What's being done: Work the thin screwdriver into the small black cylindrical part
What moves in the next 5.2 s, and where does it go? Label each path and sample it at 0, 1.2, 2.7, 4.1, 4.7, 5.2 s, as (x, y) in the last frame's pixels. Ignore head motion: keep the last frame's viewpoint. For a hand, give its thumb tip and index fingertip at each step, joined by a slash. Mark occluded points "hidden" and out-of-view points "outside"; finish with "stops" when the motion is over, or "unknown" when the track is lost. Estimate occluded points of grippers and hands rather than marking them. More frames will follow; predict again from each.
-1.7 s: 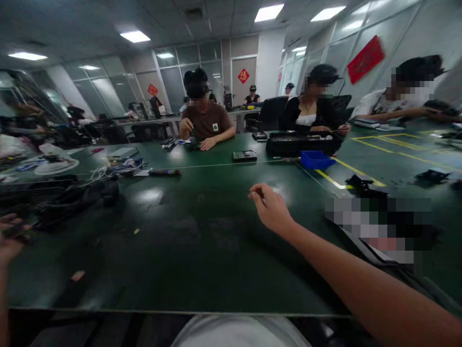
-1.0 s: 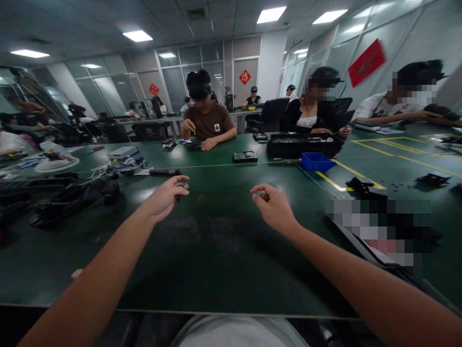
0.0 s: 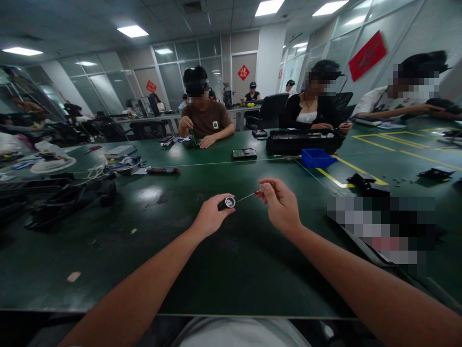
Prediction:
right hand: (263, 184)/(257, 184) (260, 183)/(256, 186) (252, 193)/(249, 198) (258, 183)/(254, 188) (257, 188)/(251, 193) (262, 181)/(257, 189)

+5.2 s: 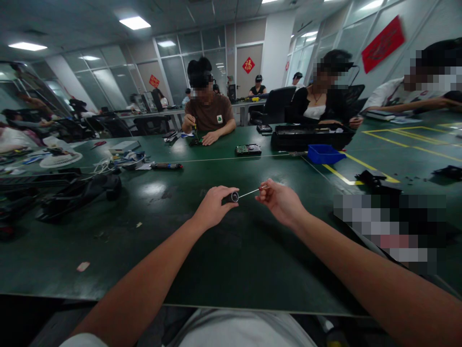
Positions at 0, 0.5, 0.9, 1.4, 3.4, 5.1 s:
thin red-handled screwdriver: (256, 191) (254, 188) (256, 189) (261, 180) (258, 185) (256, 187)
small black cylindrical part: (231, 198) (230, 200) (230, 201) (223, 191) (39, 220) hidden
left hand: (237, 204)/(239, 190) (234, 206)/(239, 193) (234, 207)/(237, 194) (230, 194)/(229, 187) (52, 208)/(49, 211) unknown

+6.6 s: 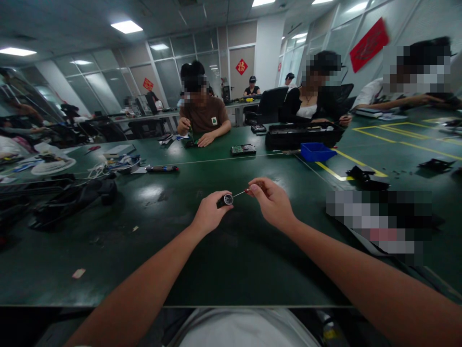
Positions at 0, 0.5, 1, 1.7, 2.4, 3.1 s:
thin red-handled screwdriver: (246, 191) (245, 194) (246, 195) (250, 193) (257, 177) (267, 168)
left hand: (231, 206)/(232, 194) (230, 206)/(232, 193) (231, 208)/(233, 195) (233, 207)/(236, 194) (235, 207)/(238, 195) (291, 235)/(285, 224)
right hand: (252, 185)/(248, 186) (249, 190)/(245, 194) (252, 184)/(245, 188) (258, 177)/(253, 186) (266, 175)/(263, 174) (280, 168)/(276, 164)

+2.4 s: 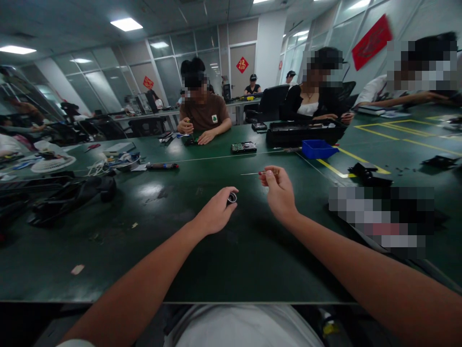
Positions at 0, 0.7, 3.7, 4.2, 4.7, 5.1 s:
thin red-handled screwdriver: (258, 173) (268, 164) (254, 177) stops
small black cylindrical part: hidden hidden hidden hidden (43, 211) (174, 189)
left hand: (235, 204)/(238, 192) (292, 231)/(286, 221) unknown
right hand: (267, 171)/(264, 170) (281, 163)/(277, 159) (264, 171)/(260, 172) (263, 171)/(259, 172) (260, 172)/(257, 174) (258, 174)/(255, 174)

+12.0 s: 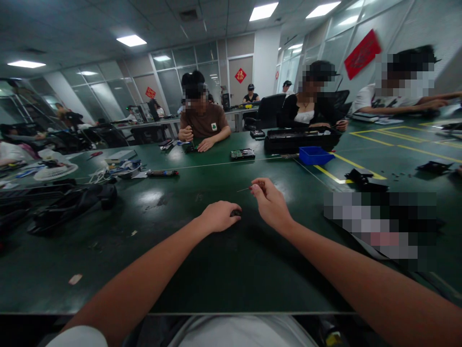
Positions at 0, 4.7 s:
left hand: (240, 217)/(242, 212) (85, 187)/(87, 181)

